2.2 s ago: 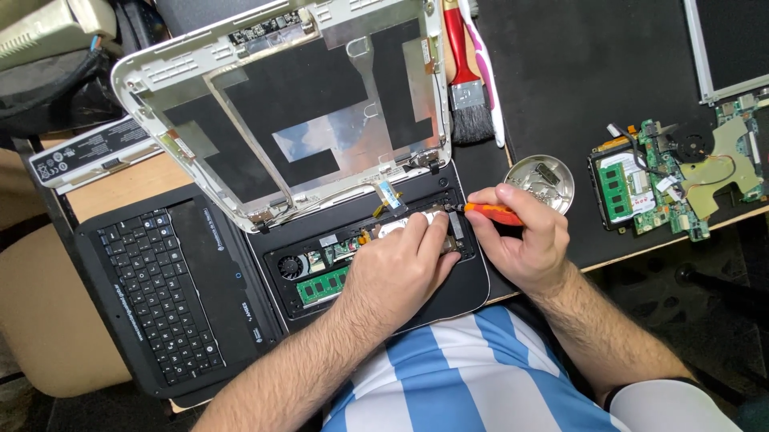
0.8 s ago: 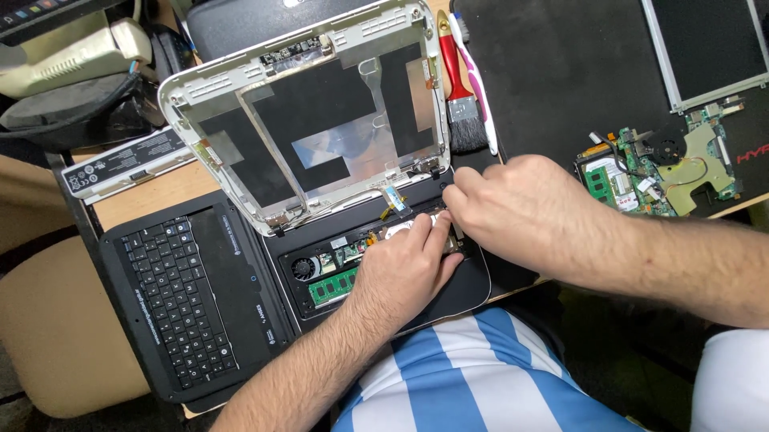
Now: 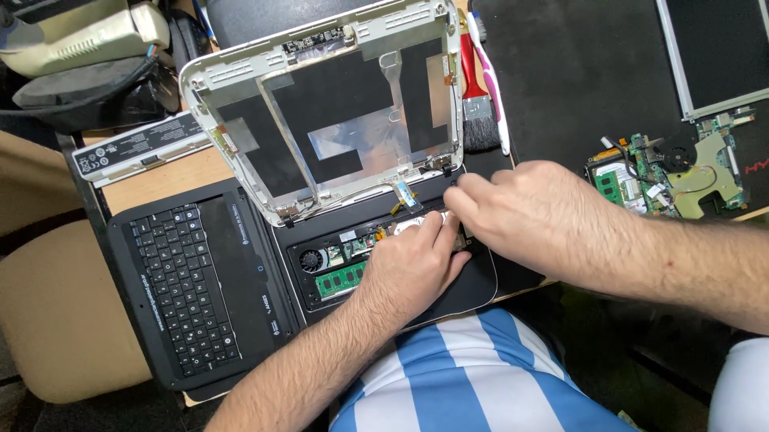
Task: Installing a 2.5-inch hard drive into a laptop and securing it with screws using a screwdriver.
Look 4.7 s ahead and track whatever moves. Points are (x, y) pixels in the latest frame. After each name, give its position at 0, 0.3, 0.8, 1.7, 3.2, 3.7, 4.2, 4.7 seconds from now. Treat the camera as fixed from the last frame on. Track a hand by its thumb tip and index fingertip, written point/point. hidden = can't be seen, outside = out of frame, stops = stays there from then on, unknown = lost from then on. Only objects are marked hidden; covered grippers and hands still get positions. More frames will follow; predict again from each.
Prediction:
orange-handled screwdriver: hidden hidden hidden hidden hidden hidden (598, 182) (578, 216)
left hand: (465, 256)/(450, 214) (465, 254)/(453, 212) (466, 254)/(449, 212) (466, 248)/(451, 227) (464, 253)/(447, 245) (468, 252)/(448, 244) (464, 252)/(457, 239) (466, 257)/(463, 237)
right hand: (488, 204)/(483, 212) (490, 203)/(497, 213) (487, 204)/(487, 215) (497, 200)/(498, 217) (499, 204)/(491, 215) (500, 210)/(484, 211) (555, 185)/(573, 173) (556, 202)/(571, 204)

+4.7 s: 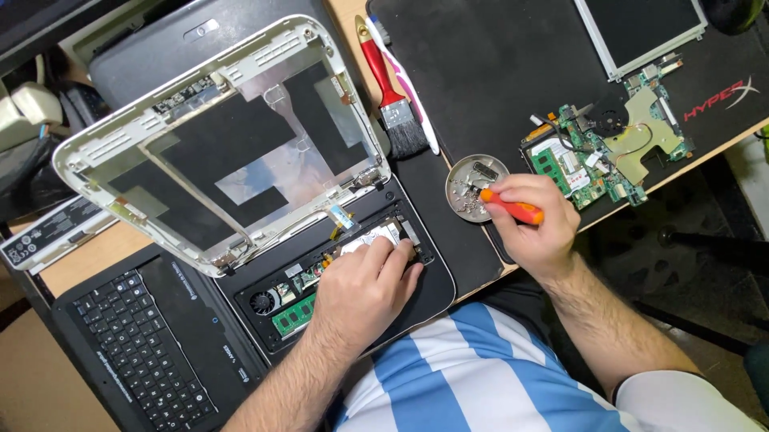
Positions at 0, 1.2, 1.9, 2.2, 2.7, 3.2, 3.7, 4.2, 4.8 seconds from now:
orange-handled screwdriver: (509, 208) (523, 195) (507, 212) (474, 243) (470, 251) stops
small metal screw: hidden (471, 181) (440, 222) (420, 253) (415, 249) (414, 251) (415, 258) (414, 259) (414, 249)
left hand: (414, 267)/(408, 247) (412, 267)/(405, 247) (410, 266)/(402, 248) (408, 268)/(400, 259) (409, 270)/(400, 267) (411, 269)/(401, 262) (408, 262)/(405, 255) (406, 261)/(403, 257) (409, 269)/(401, 262)
right hand: (485, 198)/(501, 196) (508, 185)/(526, 185) (499, 206)/(518, 195) (470, 238)/(485, 228) (463, 247)/(478, 240) (462, 252)/(477, 245) (467, 250)/(481, 240) (464, 253)/(479, 241) (465, 246)/(481, 239)

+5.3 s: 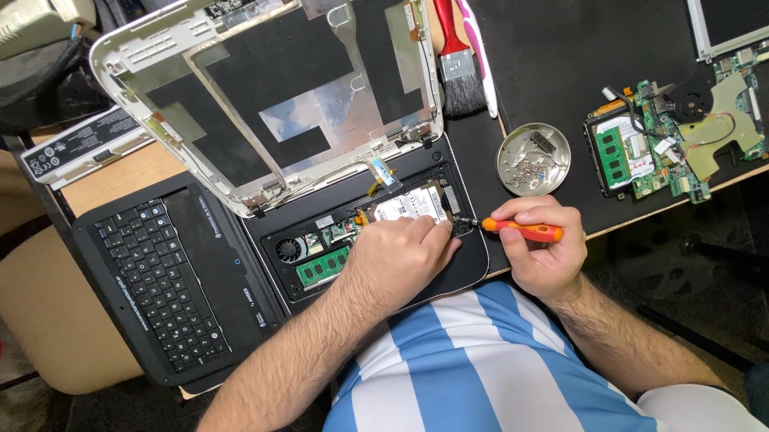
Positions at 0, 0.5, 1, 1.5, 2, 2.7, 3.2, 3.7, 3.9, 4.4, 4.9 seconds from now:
orange-handled screwdriver: (513, 229) (512, 230) (514, 230) (514, 229) (513, 230) (511, 229) (477, 219) hidden hidden hidden hidden
left hand: (450, 239)/(441, 232) (452, 239)/(447, 229) (450, 237)/(446, 230) (450, 237)/(445, 230) (450, 237)/(445, 230) (450, 239)/(445, 231) (449, 241)/(446, 228) (452, 233)/(426, 246) (454, 234)/(432, 244) stops
right hand: (507, 223)/(524, 219) (500, 223)/(517, 221) (502, 223)/(520, 221) (501, 223)/(519, 221) (501, 224)/(519, 221) (495, 223)/(515, 221) (479, 216)/(478, 214) (493, 221)/(491, 238) (487, 208)/(490, 238) (491, 216)/(487, 226) (485, 212)/(494, 228)

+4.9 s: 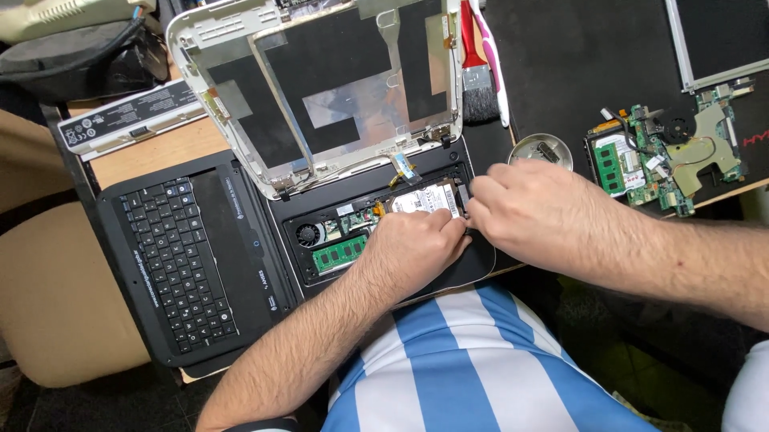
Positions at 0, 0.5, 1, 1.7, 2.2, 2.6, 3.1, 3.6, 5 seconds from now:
orange-handled screwdriver: hidden hidden hidden hidden hidden hidden hidden (517, 231) (441, 200)
left hand: (466, 231)/(445, 238) (464, 234)/(443, 236) (464, 230)/(441, 239) (465, 234)/(441, 237) (464, 228)/(442, 239) (465, 229)/(442, 237) (451, 231)/(434, 238) (366, 268)/(372, 268) (408, 254)/(380, 227)
right hand: (495, 209)/(502, 223) (503, 215)/(499, 220) (515, 217)/(499, 225) (518, 215)/(499, 219) (508, 217)/(506, 235) (502, 222)/(497, 226) (514, 221)/(510, 216) (500, 235)/(508, 224) (426, 202)/(436, 189)

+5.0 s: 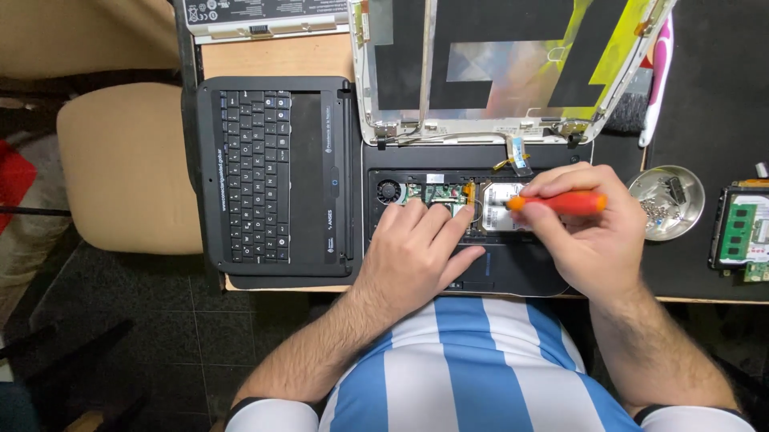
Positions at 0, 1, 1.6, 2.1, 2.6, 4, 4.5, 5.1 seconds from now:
orange-handled screwdriver: (547, 204) (483, 197) (480, 198) (481, 197) (481, 197) (482, 187) (483, 187) (529, 187)
left hand: (483, 246)/(465, 210) (466, 226)/(449, 197) (468, 220)/(445, 196) (469, 212)/(444, 196) (480, 225)/(462, 207) (478, 231)/(468, 198) stops
right hand: (527, 200)/(547, 191) (497, 202)/(500, 189) (493, 202)/(494, 189) (496, 201)/(496, 188) (492, 199)/(495, 190) (499, 191)/(491, 183) (502, 192)/(495, 185) (508, 183)/(518, 177)

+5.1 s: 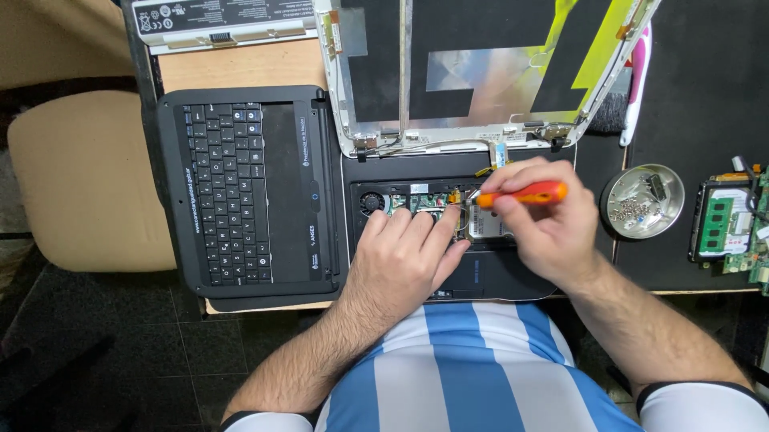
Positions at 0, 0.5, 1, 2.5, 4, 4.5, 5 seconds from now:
right hand: (493, 193)/(503, 187) (483, 201)/(495, 193) stops

